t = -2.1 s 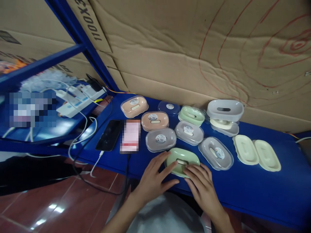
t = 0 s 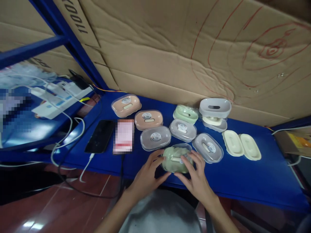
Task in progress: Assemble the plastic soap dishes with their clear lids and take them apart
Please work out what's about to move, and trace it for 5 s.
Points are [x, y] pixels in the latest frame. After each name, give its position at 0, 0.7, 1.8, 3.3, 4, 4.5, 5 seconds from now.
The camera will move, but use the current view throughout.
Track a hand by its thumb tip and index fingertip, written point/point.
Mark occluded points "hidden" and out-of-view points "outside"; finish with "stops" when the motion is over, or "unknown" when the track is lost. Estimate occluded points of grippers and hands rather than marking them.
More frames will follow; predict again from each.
green soap dish: [176, 161] [180, 154] [175, 153] [177, 154] [177, 154] [177, 154] [167, 150]
clear lid with sticker: [178, 156] [182, 152] [176, 151] [177, 153] [178, 153] [177, 153] [168, 149]
gray soap dish with lid: [155, 138] [156, 138] [153, 126] stops
left hand: [167, 172]/[166, 158] [159, 157]/[160, 147] [168, 164]/[169, 153] [170, 167]/[170, 148] [170, 168]/[171, 151] [170, 167]/[170, 150] [161, 167]/[165, 159]
right hand: [178, 171]/[180, 156] [185, 168]/[180, 157] [188, 166]/[175, 158] [182, 166]/[177, 157] [186, 165]/[178, 159] [185, 167]/[178, 158] [184, 118]/[185, 117]

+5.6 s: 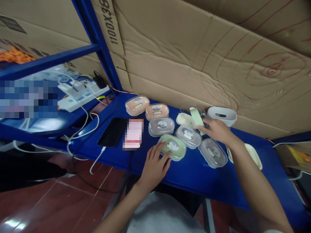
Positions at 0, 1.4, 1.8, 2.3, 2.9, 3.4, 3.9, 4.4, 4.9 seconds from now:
green soap dish: [172, 148] [174, 139] stops
clear lid with sticker: [173, 146] [175, 137] stops
green slotted soap tray: [196, 117] [216, 135] [216, 135] [204, 155] [188, 163] [183, 162] [183, 162] [181, 162] [184, 159]
cream soap dish base: [185, 120] [189, 164] [184, 165] [185, 165] [184, 155] hidden hidden hidden hidden
clear lid with sticker: hidden [191, 112] [191, 112] [191, 112] [191, 112] [191, 112] [191, 112] [200, 111] [193, 186]
left hand: [168, 159]/[172, 153] [168, 157]/[177, 150] [176, 180]/[179, 172] [177, 177]/[182, 168] [177, 176]/[183, 170] [174, 174]/[177, 169] [174, 173]/[178, 169] [174, 174]/[177, 169] [182, 203]/[184, 170]
right hand: [197, 126]/[200, 125] [184, 176]/[183, 172] [219, 147]/[219, 138] [219, 160]/[217, 154] [194, 181]/[189, 171] [188, 179]/[183, 170] [201, 132]/[200, 122] [206, 111]/[206, 108] [203, 178]/[204, 179]

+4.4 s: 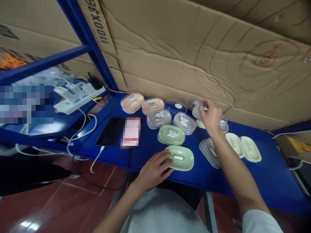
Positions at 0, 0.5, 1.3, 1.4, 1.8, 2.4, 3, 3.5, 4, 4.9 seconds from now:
green slotted soap tray: [179, 157] [179, 154] [178, 159] [178, 159] [177, 158] [178, 160] [148, 102] [154, 102] stops
clear lid with sticker: [196, 106] [189, 180] [178, 157] [178, 157] [178, 157] [179, 158] [148, 99] [153, 99] stops
gray soap dish with lid: [210, 153] [210, 153] [210, 153] [210, 153] [210, 153] [210, 153] [210, 153] [215, 152] [205, 148] [205, 148]
cream soap dish base: [235, 144] [235, 144] [235, 144] [235, 144] [235, 144] [235, 144] [235, 144] [235, 144] [232, 147] [171, 161]
left hand: [172, 169]/[175, 164] [178, 195]/[180, 165] [174, 171]/[175, 161] [174, 171]/[175, 161] [173, 171]/[175, 162] [170, 171]/[173, 160] [147, 109]/[141, 100] [156, 118]/[154, 105] [183, 173]/[189, 165] [162, 172]/[168, 170]
right hand: [201, 106]/[201, 103] [200, 172]/[199, 172] [186, 174]/[182, 161] [186, 174]/[182, 161] [186, 173]/[181, 161] [181, 173]/[182, 156] [181, 165]/[182, 150] [216, 163]/[220, 151] [228, 155]/[231, 148] [202, 132]/[198, 129]

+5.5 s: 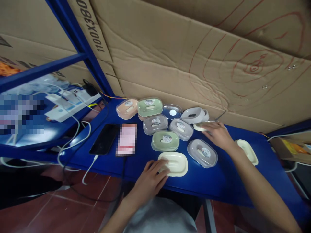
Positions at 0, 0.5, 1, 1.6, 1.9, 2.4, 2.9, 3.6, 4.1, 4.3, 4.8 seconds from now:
cream soap dish base: [173, 164] [174, 164] [175, 165] [174, 164] [173, 163] [167, 167] [164, 181] [171, 178] [166, 175] hidden hidden
cream soap dish base: [203, 127] [209, 136] stops
clear lid with sticker: hidden [218, 127] [216, 127] [196, 161] [177, 165] [190, 168] [184, 160] [187, 156] stops
gray slotted soap tray: [204, 116] [204, 116] [204, 116] [204, 116] [204, 116] [204, 116] [204, 116] [210, 133] [180, 172] [178, 175] [169, 173]
left hand: [165, 174]/[170, 173] [166, 176]/[169, 174] [168, 174]/[169, 174] [167, 177]/[171, 163] [166, 176]/[170, 162] [157, 178]/[160, 177] [148, 193]/[157, 188] [163, 190]/[168, 178] [166, 185]/[173, 173] [166, 185]/[172, 178] [160, 184]/[164, 179]
right hand: [204, 131]/[201, 128] [226, 144]/[217, 140] [207, 124]/[206, 117] [204, 174]/[210, 161] [184, 180]/[187, 166] [193, 182]/[198, 172] [192, 167]/[192, 158] [215, 146]/[215, 142] [183, 192]/[179, 186] [181, 195]/[177, 188] [189, 182]/[187, 168]

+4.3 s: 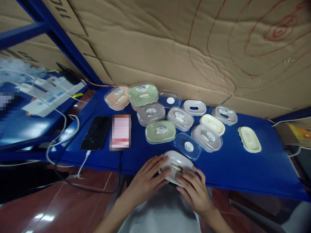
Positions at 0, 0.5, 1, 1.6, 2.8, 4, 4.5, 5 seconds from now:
cream soap dish base: [212, 124] [212, 124] [212, 124] [212, 124] [212, 124] [212, 125] [197, 141] [176, 165]
clear lid with sticker: [187, 146] [187, 146] [175, 163] [176, 161] [164, 125] [147, 109] stops
gray slotted soap tray: [177, 168] [168, 166] [173, 167] [175, 164] [162, 129] [147, 113] stops
left hand: [165, 178]/[171, 171] [158, 177]/[162, 172] [163, 177]/[165, 163] [166, 175]/[169, 164] [156, 139]/[152, 132] unknown
right hand: [180, 186]/[176, 180] [189, 173]/[187, 160] [193, 176]/[190, 164] [186, 177]/[184, 168] [176, 144]/[175, 128] [217, 140]/[216, 131] unknown

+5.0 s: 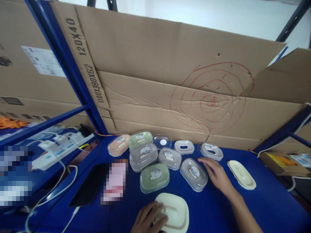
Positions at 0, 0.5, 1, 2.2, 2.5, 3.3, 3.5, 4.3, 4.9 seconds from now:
cream soap dish base: [172, 212] [169, 203] [172, 198] hidden hidden hidden hidden hidden hidden
gray slotted soap tray: [184, 147] [195, 153] [219, 202] [174, 201] [174, 201] [174, 199] [174, 200] [173, 202] [175, 202]
clear lid with sticker: [162, 142] [162, 142] [162, 142] [162, 142] [166, 145] [193, 153] [194, 152] [211, 175] [202, 166]
left hand: [163, 224]/[166, 218] [165, 225]/[168, 213] [162, 219]/[168, 206] [166, 219]/[168, 210] [166, 220]/[168, 210] [165, 216]/[167, 208] [165, 215]/[167, 208] [166, 220]/[166, 212] [166, 221]/[167, 212]
right hand: [204, 166]/[196, 162] [203, 160]/[203, 159] outside/[228, 218] [185, 152]/[176, 150] [176, 149]/[175, 150] [203, 162]/[203, 156] [198, 163]/[200, 156] [224, 193]/[221, 182] [210, 190]/[217, 174]

